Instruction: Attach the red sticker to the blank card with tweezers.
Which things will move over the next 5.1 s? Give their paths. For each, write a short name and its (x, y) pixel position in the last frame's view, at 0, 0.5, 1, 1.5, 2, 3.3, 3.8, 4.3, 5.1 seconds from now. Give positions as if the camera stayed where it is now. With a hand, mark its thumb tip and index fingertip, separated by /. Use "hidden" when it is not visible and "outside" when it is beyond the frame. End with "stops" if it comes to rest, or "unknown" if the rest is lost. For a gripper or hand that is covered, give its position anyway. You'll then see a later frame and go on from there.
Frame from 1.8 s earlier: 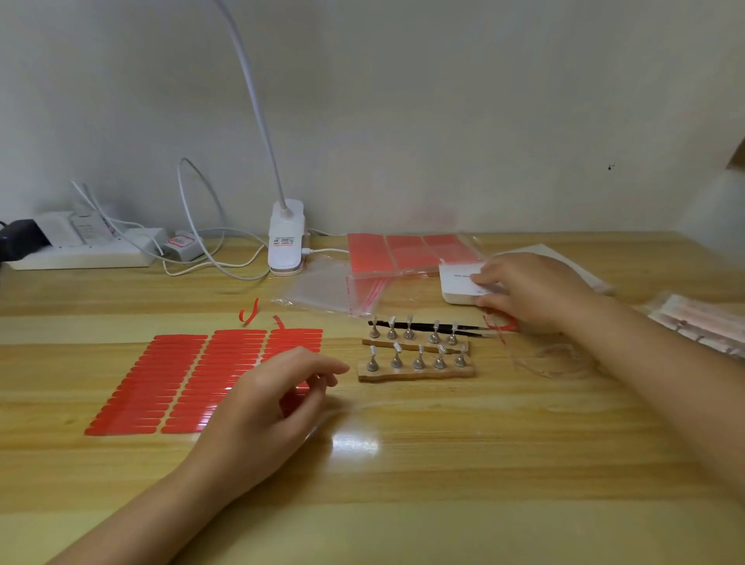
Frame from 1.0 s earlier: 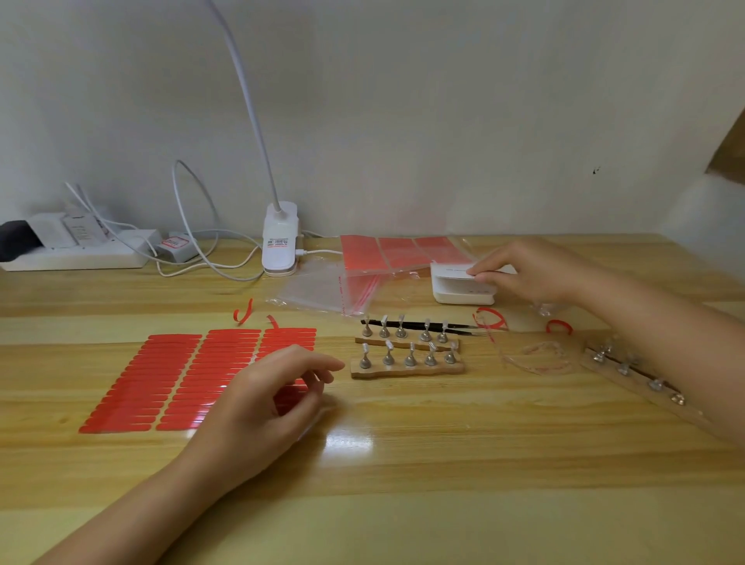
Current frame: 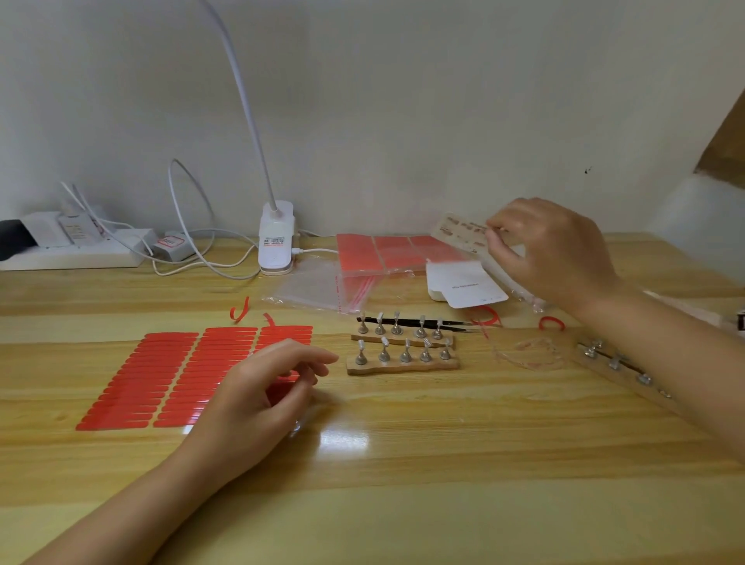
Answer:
white Handmade Nail card: (475, 239) (391, 372) (391, 437) (396, 387) (401, 437) stops
sheet of red sticker strips: (205, 375) (205, 375) (205, 375) (205, 375) (205, 375) (224, 406) (223, 393) (243, 324) (421, 505)
black tweezers: (413, 323) (413, 323) (413, 323) (413, 323) (413, 323) (403, 323) (428, 256) (522, 314) (550, 437)
left hand: (311, 374)/(344, 361) (369, 368)/(374, 364) (375, 385)/(402, 374) (358, 389)/(371, 372) (325, 375)/(342, 358) (191, 359)/(166, 331) (157, 302)/(176, 289) (213, 205)/(250, 186) (425, 412)/(433, 414)
right hand: (493, 229)/(490, 235) (433, 371)/(418, 368) (382, 373)/(382, 356) (414, 401)/(416, 380) (411, 393)/(435, 424) (435, 317)/(427, 319) (452, 287)/(454, 281) (454, 234)/(400, 259) (422, 413)/(402, 422)

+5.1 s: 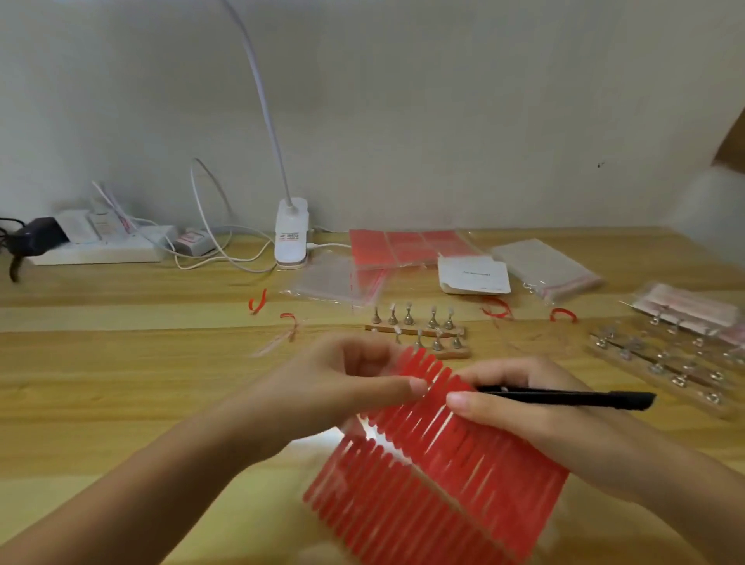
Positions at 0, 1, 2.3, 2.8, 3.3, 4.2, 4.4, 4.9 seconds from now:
sheet of red sticker strips: (433, 472) (433, 489) (458, 480) (314, 431) (201, 393) stops
black tweezers: (553, 397) (531, 391) (561, 364) (570, 339) (554, 369) (535, 400) (533, 408) (531, 436)
red sticker strip: hidden hidden hidden (446, 326) (422, 357) (407, 379) (409, 390) (411, 397)
left hand: (437, 389)/(444, 392) (418, 421)/(432, 418) (391, 439)/(416, 427) unknown
right hand: (434, 389)/(415, 399) (470, 386)/(465, 368) (505, 352)/(500, 329) (527, 314)/(526, 304) (494, 337)/(488, 322) (468, 365)/(471, 354) (460, 379)/(459, 371) (467, 394)/(457, 396)

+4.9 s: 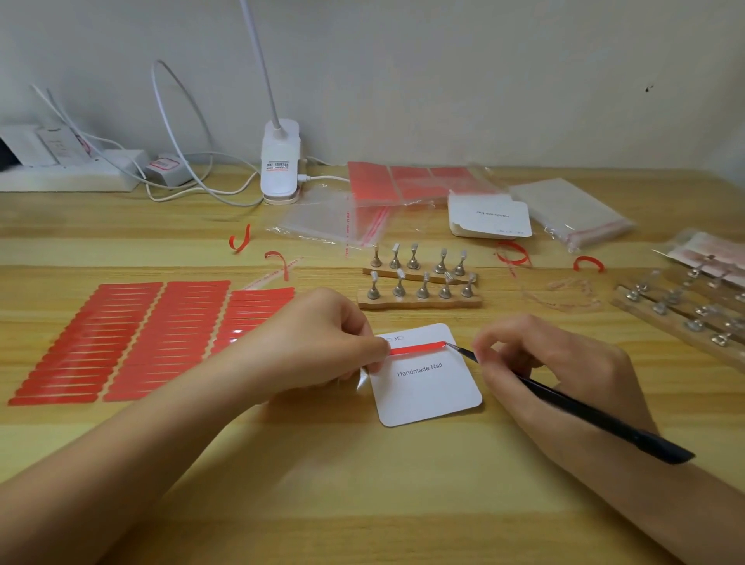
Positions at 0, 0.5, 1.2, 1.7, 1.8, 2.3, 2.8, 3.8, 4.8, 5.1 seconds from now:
black tweezers: (570, 403) (563, 404) (555, 403) (549, 411) (547, 413) (546, 415) (576, 375) (512, 399) (487, 380) (493, 382)
red sticker strip: (416, 350) (415, 348) (414, 348) (413, 349) (413, 348) (414, 348) (433, 342) (413, 349) (414, 345) (417, 343)
left hand: (389, 345)/(381, 375) (390, 347)/(380, 374) (384, 349)/(374, 376) (385, 350)/(364, 375) (388, 348)/(356, 371) (395, 351)/(449, 320) (399, 351)/(450, 332) (396, 367)/(385, 381) (220, 298)/(223, 266) (233, 314)/(239, 275)
right hand: (483, 349)/(470, 351) (480, 346)/(466, 351) (475, 348)/(459, 351) (472, 348)/(456, 354) (472, 350)/(456, 356) (471, 352)/(457, 356) (476, 318)/(476, 328) (440, 339)/(464, 350) (444, 369)/(456, 348) (430, 357)/(468, 355)

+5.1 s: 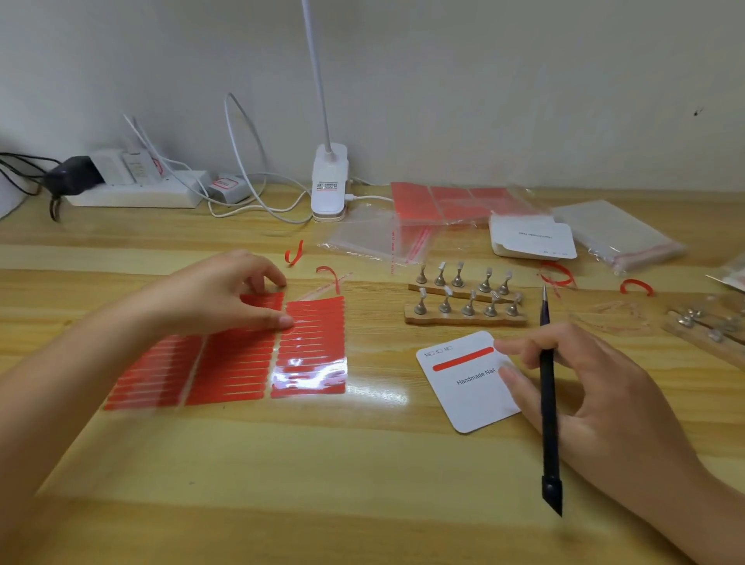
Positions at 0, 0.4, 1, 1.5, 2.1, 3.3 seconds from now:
sheet of red sticker strips: (236, 347) (239, 354) (352, 370) (533, 391) (494, 442) (506, 458)
black tweezers: (548, 398) (554, 400) (616, 405) (734, 371) (666, 388) (653, 383)
left hand: (294, 323)/(295, 287) (295, 320)/(278, 281) (377, 297)/(424, 286) (473, 277)/(541, 290) (481, 364)/(488, 341) (491, 383)/(494, 356)
right hand: (483, 371)/(523, 372) (497, 381)/(522, 366) (530, 345)/(554, 355) (656, 359)/(576, 325) (571, 309)/(544, 348) (560, 352)/(554, 340)

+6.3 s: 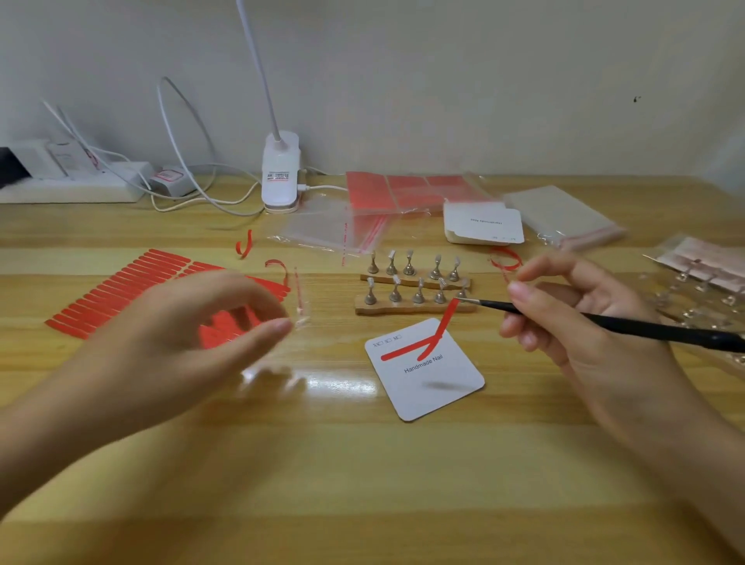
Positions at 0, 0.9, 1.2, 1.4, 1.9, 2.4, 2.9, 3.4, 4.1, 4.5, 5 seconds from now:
black tweezers: (605, 323) (622, 362) (608, 415) (603, 428) (598, 441) (592, 461) (605, 432) (585, 440) (542, 450) stops
red sticker strip: (409, 348) (409, 348) (409, 348) (409, 348) (409, 348) (409, 348) (409, 348) (409, 348) (421, 344) (427, 339) (416, 344)
red sticker strip: (440, 331) (433, 360) (436, 382) (437, 380) (437, 381) (436, 381) (437, 381) (436, 381) (428, 385) (438, 378) (428, 381)
left hand: (304, 334)/(298, 316) (411, 378)/(400, 397) (414, 385)/(405, 409) (414, 386)/(405, 406) (404, 394)/(397, 410) (401, 395)/(388, 408) (400, 394)/(386, 406) (399, 395)/(386, 409) (421, 353)/(394, 372) (445, 406)/(426, 422) (405, 414)/(396, 426)
right hand: (519, 295)/(509, 278) (514, 333)/(515, 321) (495, 378)/(498, 363) (502, 380)/(498, 375) (501, 381)/(488, 385) (496, 379)/(481, 386) (503, 380)/(490, 380) (480, 371)/(468, 385) (466, 390)/(453, 386) stops

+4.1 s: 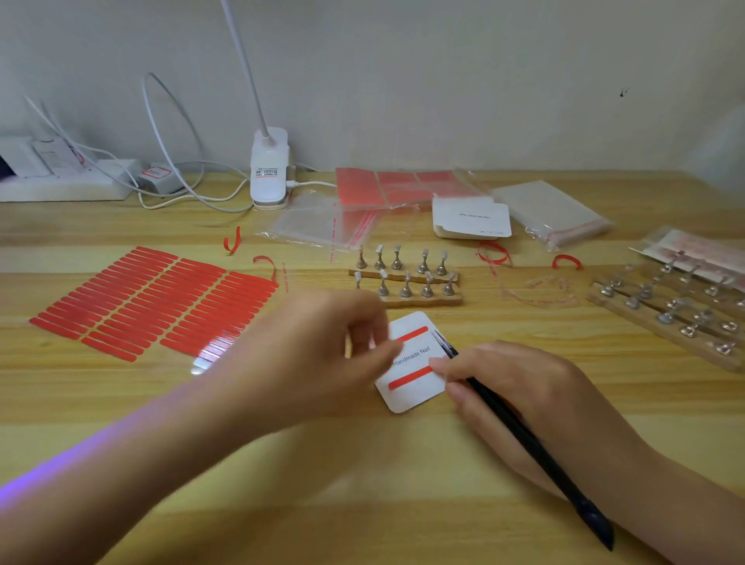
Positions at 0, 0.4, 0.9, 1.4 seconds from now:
left hand: (404, 343)/(378, 362) (429, 396)/(412, 413) (388, 404)/(381, 417) (412, 393)/(404, 406)

